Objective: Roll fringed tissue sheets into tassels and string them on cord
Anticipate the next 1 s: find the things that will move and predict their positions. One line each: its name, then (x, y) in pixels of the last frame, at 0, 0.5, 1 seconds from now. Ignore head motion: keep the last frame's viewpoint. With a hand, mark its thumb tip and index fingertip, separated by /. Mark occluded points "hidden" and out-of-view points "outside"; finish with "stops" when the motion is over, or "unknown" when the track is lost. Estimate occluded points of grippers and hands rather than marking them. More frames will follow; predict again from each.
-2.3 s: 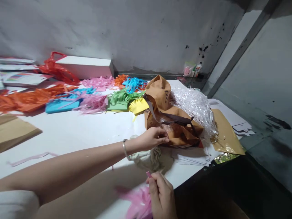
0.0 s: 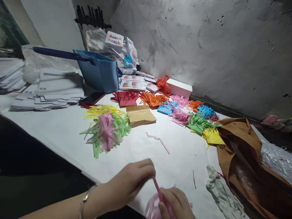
pink tissue tassel: (160, 204) (118, 132) (118, 132)
pale green crumpled cloth: (224, 196) (224, 196) (215, 180)
left hand: (146, 174)/(150, 182) (105, 107)/(107, 102) (166, 156)/(173, 151)

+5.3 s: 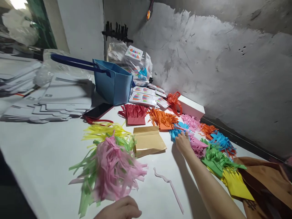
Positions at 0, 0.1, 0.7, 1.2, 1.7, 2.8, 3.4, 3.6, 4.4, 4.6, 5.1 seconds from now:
stack of blue fringed tissue: (178, 131) (178, 131) (181, 138) (184, 122) (183, 135) stops
blue fringed tissue sheet: hidden hidden hidden (207, 181) outside outside outside outside outside outside outside
right hand: (174, 140)/(175, 136) (175, 139)/(176, 135) (186, 154)/(186, 155) outside outside outside outside outside outside outside outside

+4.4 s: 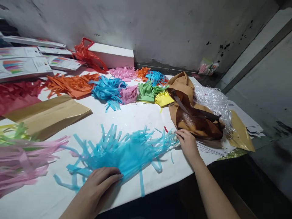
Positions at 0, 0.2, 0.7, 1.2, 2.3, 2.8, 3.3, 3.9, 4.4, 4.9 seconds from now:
pale green crumpled cloth: (174, 139) (175, 139) (180, 135) (182, 136) stops
blue fringed tissue sheet: (128, 155) (126, 155) (125, 157) (117, 168) (116, 166) (118, 166) (118, 164) (121, 169) (118, 170) (124, 170)
left hand: (115, 183)/(123, 177) (112, 184)/(120, 178) (106, 182)/(117, 179) (102, 200)/(113, 199) (97, 181)/(104, 177) (104, 173)/(103, 177) (109, 174)/(109, 162) (108, 168)/(103, 177) (111, 173)/(113, 173) (110, 171)/(109, 176)
right hand: (179, 133)/(175, 132) (177, 135)/(176, 133) (186, 138)/(179, 129) (133, 184)/(123, 187) (130, 170)/(129, 169) (128, 161)/(129, 161) (125, 172)/(119, 173) (132, 162)/(136, 168) (121, 174)/(119, 172) (135, 166)/(137, 169)

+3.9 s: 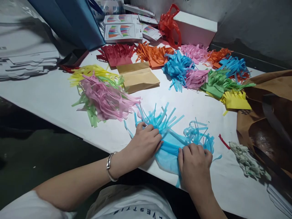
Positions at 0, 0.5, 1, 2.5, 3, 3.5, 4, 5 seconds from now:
blue fringed tissue sheet: (171, 148) (170, 148) (172, 150) (176, 153) (181, 160) (223, 203) (251, 177) outside
blue fringed tissue sheet: (167, 162) (167, 162) (167, 162) (167, 162) (167, 162) (167, 162) (178, 144) (178, 114)
left hand: (162, 140)/(156, 144) (165, 146)/(166, 148) (162, 143)/(160, 146) (168, 153)/(164, 159) (177, 159)/(181, 162) (222, 208)/(199, 194) (185, 179)/(191, 174) outside/(258, 206)
right hand: (182, 149)/(182, 156) (173, 154)/(171, 150) (184, 155)/(183, 158) (183, 152)/(183, 157) (189, 171)/(181, 162) outside/(236, 210) (271, 180)/(276, 182) (278, 217)/(289, 209)

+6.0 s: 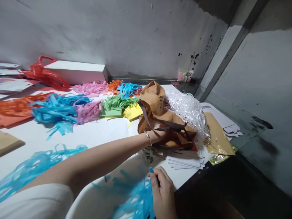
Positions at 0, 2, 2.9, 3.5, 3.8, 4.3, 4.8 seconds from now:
blue fringed tissue sheet: (139, 196) outside outside outside stops
blue fringed tissue sheet: (39, 167) (39, 167) (39, 167) (33, 186) (5, 205) (42, 217) outside
left hand: (180, 128)/(181, 128) outside outside outside outside outside outside

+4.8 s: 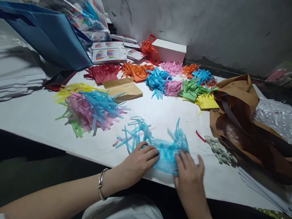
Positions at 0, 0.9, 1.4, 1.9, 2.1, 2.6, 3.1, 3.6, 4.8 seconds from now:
blue fringed tissue sheet: (165, 155) (159, 148) (158, 159) (160, 153) (159, 149) (158, 151) (160, 148) (158, 151) (158, 153)
left hand: (152, 161)/(161, 159) (125, 132)/(136, 124) (150, 164)/(164, 160) (147, 158)/(160, 153) (151, 162)/(161, 159) (152, 149)/(148, 154) (154, 146)/(154, 143) (150, 147)/(148, 151) (151, 147)/(148, 150)
right hand: (181, 167)/(176, 156) (179, 170)/(167, 158) (175, 154)/(172, 141) (213, 170)/(216, 154) (165, 176)/(159, 163) (169, 152)/(169, 150) (163, 160)/(159, 158) (169, 158)/(168, 162) (172, 155)/(171, 156)

